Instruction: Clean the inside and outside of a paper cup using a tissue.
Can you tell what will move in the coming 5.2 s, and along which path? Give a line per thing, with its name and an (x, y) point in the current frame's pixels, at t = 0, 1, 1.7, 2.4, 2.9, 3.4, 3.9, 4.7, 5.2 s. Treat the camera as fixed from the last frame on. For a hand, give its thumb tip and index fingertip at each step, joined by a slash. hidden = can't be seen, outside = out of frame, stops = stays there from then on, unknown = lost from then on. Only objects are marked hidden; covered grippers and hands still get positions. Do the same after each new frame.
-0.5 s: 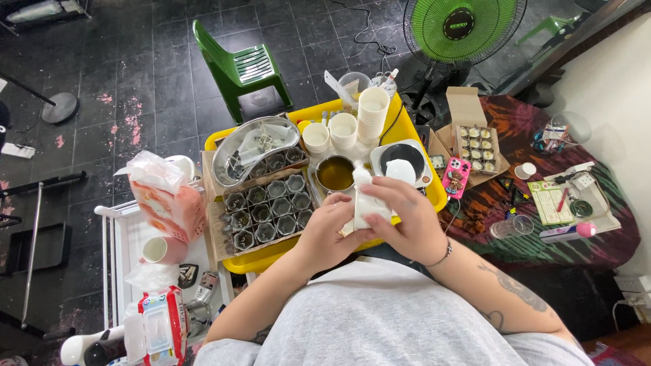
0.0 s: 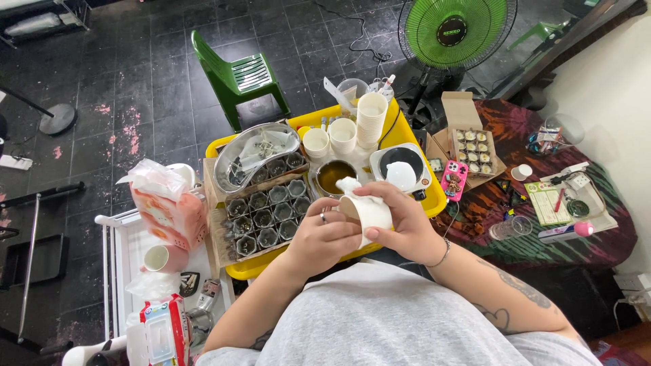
white paper cup: (366, 215) (363, 176) (317, 121) (316, 134) (309, 144) stops
white paper cup: (342, 133) (342, 133) (342, 133) (342, 133) (341, 129) (341, 126) (343, 105) (418, 154) (409, 157)
crumpled white tissue: (349, 186) (387, 180) (436, 124) (459, 161) (457, 170) (454, 176) (455, 171) (417, 157) (405, 151)
left hand: (357, 243)/(360, 241) (359, 207)/(355, 193) (323, 147)/(317, 149) (328, 154)/(307, 119) (339, 151)/(327, 109) (340, 146)/(323, 98) (341, 124)/(314, 80) (413, 194)/(392, 136) (400, 198)/(367, 144)
right hand: (366, 233)/(359, 193) (393, 199)/(383, 180) (454, 104)/(435, 104) (473, 136)/(453, 143) (471, 146)/(453, 152) (467, 151)/(449, 157) (472, 148)/(452, 153) (417, 143)/(395, 142) (415, 175)/(409, 157)

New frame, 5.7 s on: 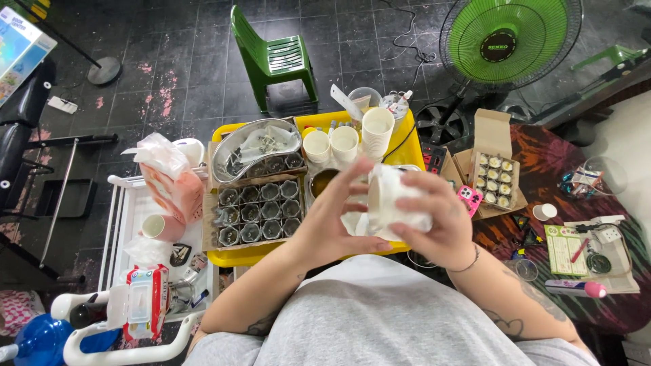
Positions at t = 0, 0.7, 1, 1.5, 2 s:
crumpled white tissue: (404, 203) (412, 195) (402, 206) (417, 196) (427, 204)
left hand: (385, 248)/(366, 160) (381, 226)/(346, 164) (389, 237)/(376, 181) (383, 221)/(371, 169) (392, 238)/(365, 181)
right hand: (398, 222)/(402, 197) (405, 210)/(398, 192) (399, 221)/(396, 200) (398, 217)/(417, 193) (428, 204)/(435, 193)

